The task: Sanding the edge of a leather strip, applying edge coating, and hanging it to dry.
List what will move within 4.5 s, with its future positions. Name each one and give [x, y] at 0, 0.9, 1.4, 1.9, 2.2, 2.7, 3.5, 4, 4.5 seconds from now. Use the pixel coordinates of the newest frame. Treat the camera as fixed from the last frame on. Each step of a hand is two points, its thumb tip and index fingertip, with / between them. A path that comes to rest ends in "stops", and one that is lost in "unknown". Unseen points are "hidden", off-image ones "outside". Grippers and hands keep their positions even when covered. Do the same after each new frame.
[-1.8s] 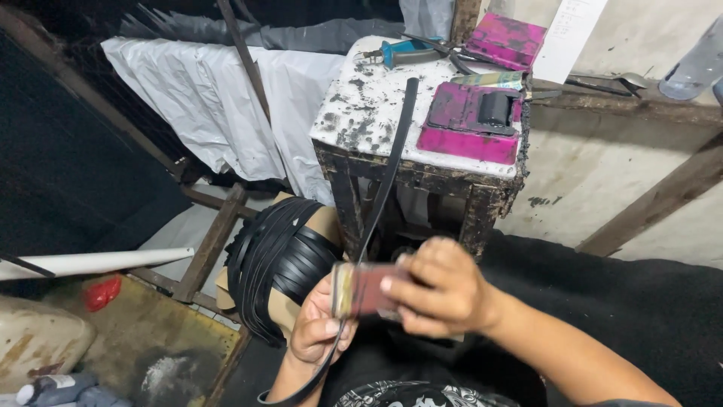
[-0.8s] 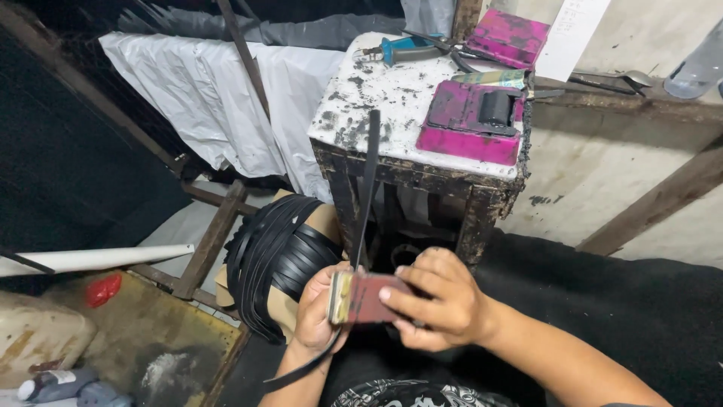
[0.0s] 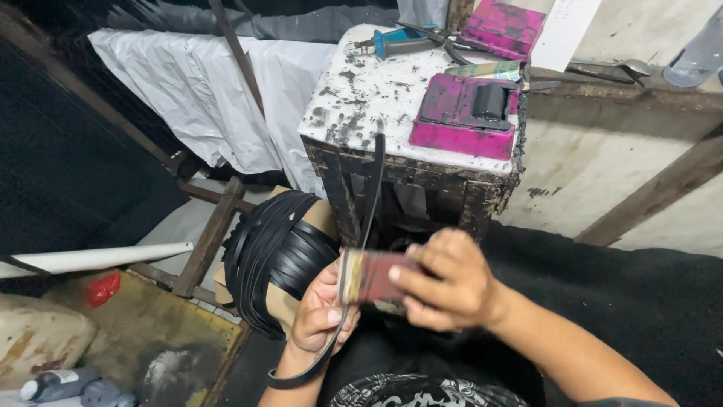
black leather strip: [343, 314] [334, 334] [350, 311] [334, 337] [355, 309] [361, 337] [349, 338] [337, 363] [354, 330]
reddish-brown sanding block: [382, 278] [373, 304] [390, 264] [379, 303] [397, 256] [397, 269] [398, 263] [383, 302] [446, 214]
left hand: [342, 312]/[355, 267] [347, 314]/[350, 254] [339, 325]/[357, 267] [350, 289]/[354, 276] [351, 314]/[363, 258] [358, 336]/[384, 283] [344, 340]/[364, 276] [341, 345]/[364, 287] [354, 342]/[357, 292]
right hand: [407, 298]/[397, 271] [399, 328]/[386, 298] [415, 287]/[403, 260] [406, 324]/[392, 298] [418, 281]/[413, 255] [423, 296]/[413, 269] [424, 286]/[415, 263] [412, 326]/[398, 300] [456, 245]/[463, 214]

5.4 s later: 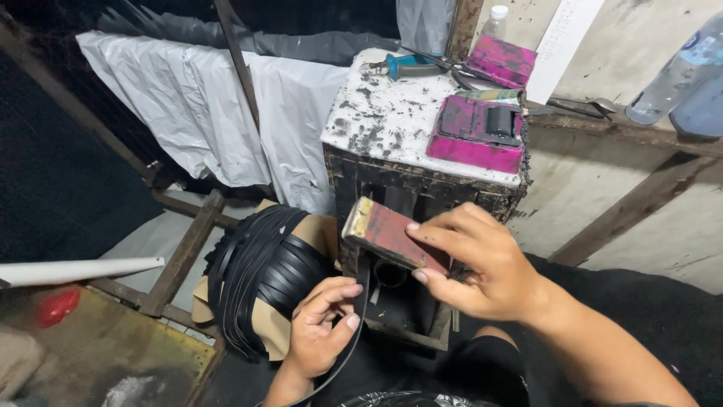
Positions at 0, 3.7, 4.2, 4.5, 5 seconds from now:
black leather strip: [355, 337] [331, 289] [340, 297] [347, 302] [362, 313]
reddish-brown sanding block: [398, 239] [399, 103] stops
left hand: [356, 313]/[358, 291] [325, 284]/[346, 293] unknown

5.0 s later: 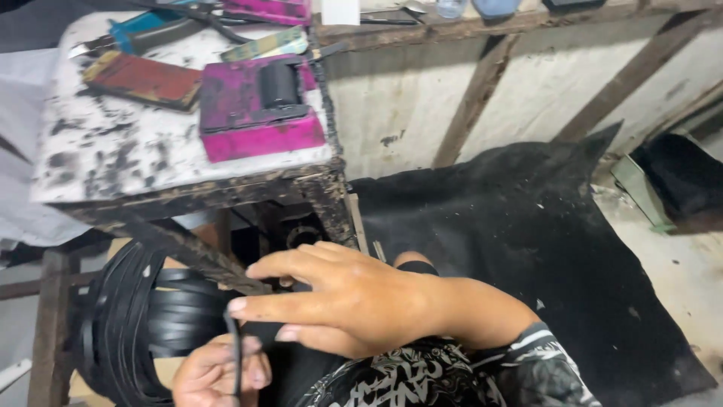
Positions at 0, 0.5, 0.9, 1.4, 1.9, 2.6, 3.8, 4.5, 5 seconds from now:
black leather strip: [237, 356] [261, 389] [278, 354] [319, 317] [302, 310] [243, 257] [205, 263] [221, 267] [216, 272]
reddish-brown sanding block: [145, 80] [145, 80] [145, 80] [145, 80] [145, 80] [145, 80] [245, 191] [294, 199] [249, 163]
left hand: [230, 401]/[232, 351] [256, 367]/[282, 326] outside [321, 333]/[323, 301] [312, 322]/[309, 300] [247, 263]/[243, 256] [204, 269]/[203, 264] [220, 270]/[218, 269] [210, 261]/[209, 258]
right hand: [285, 330]/[244, 312] [296, 319]/[295, 312] [321, 293]/[317, 281] [341, 301]/[323, 285] [332, 287]/[311, 265] [237, 131]/[210, 98] [275, 219]/[222, 183] [325, 227]/[279, 191] [294, 215]/[247, 151]

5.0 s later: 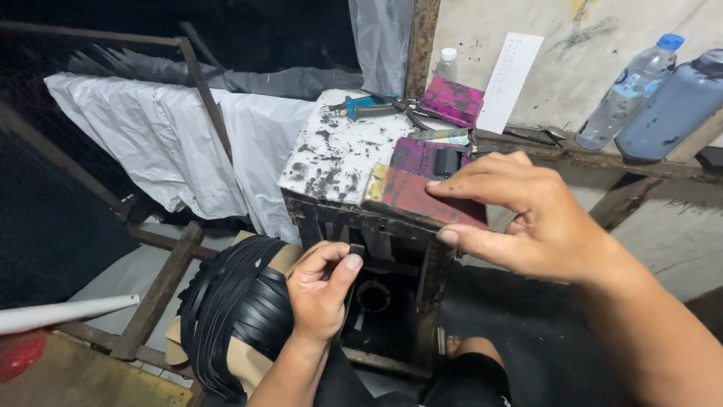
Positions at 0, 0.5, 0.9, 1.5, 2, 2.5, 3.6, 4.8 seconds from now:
black leather strip: [354, 266] [344, 297] [330, 290] [308, 276] [377, 239] [338, 221] [340, 134] [342, 148]
reddish-brown sanding block: [425, 199] [396, 238] [380, 121] [352, 140] [360, 139] stops
left hand: [354, 257]/[353, 255] [341, 255]/[345, 249] [322, 248]/[327, 244] [303, 257]/[314, 262] [366, 258]/[375, 246] [318, 235]/[329, 230] [316, 136]/[318, 129] [313, 141]/[315, 138]
right hand: [444, 238]/[433, 191] [414, 280]/[409, 234] [395, 142]/[379, 113] [336, 156]/[324, 152] [419, 198]/[390, 184] [484, 155]/[499, 160] [462, 151]/[463, 137] [454, 155]/[461, 149]

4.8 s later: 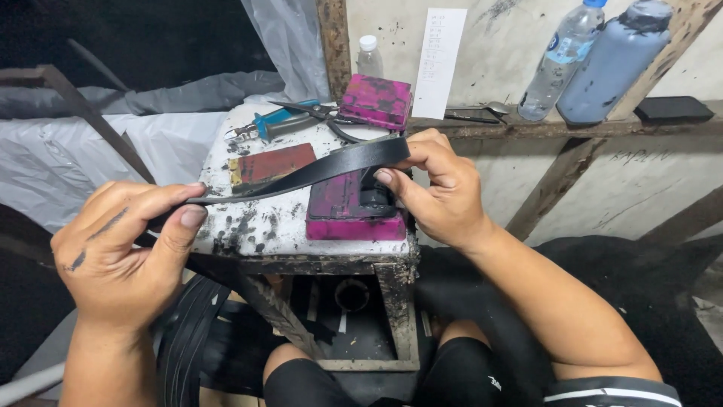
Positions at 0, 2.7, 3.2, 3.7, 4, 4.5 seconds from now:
black leather strip: [237, 197] [129, 209] [213, 206] [212, 204] [213, 201] [218, 201]
left hand: [193, 198]/[197, 192] [74, 228]/[71, 208] [186, 209]/[184, 194] [338, 188]/[341, 181] [346, 189]/[349, 182] [353, 190]/[354, 180]
right hand: [381, 174]/[388, 165] [361, 186]/[351, 186] [368, 192]/[354, 187] [370, 187]/[354, 185] [373, 185]/[361, 183] [387, 184]/[383, 183]

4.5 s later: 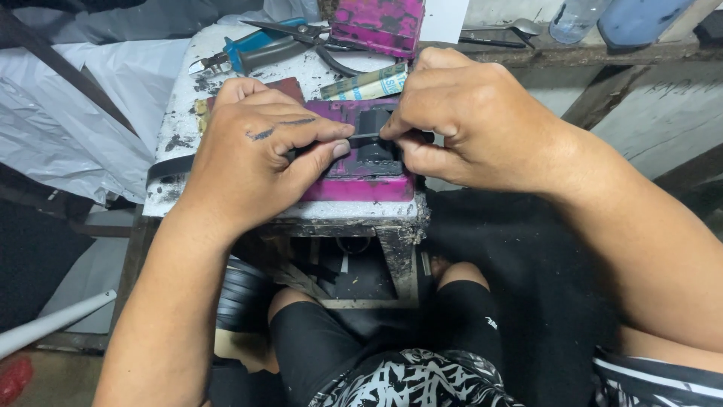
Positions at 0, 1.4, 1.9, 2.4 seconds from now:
black leather strip: [175, 166] [353, 140] [377, 137] [385, 137]
right hand: [394, 138]/[390, 137] [516, 126]/[525, 135] [564, 132]/[579, 131] [656, 155]/[637, 126]

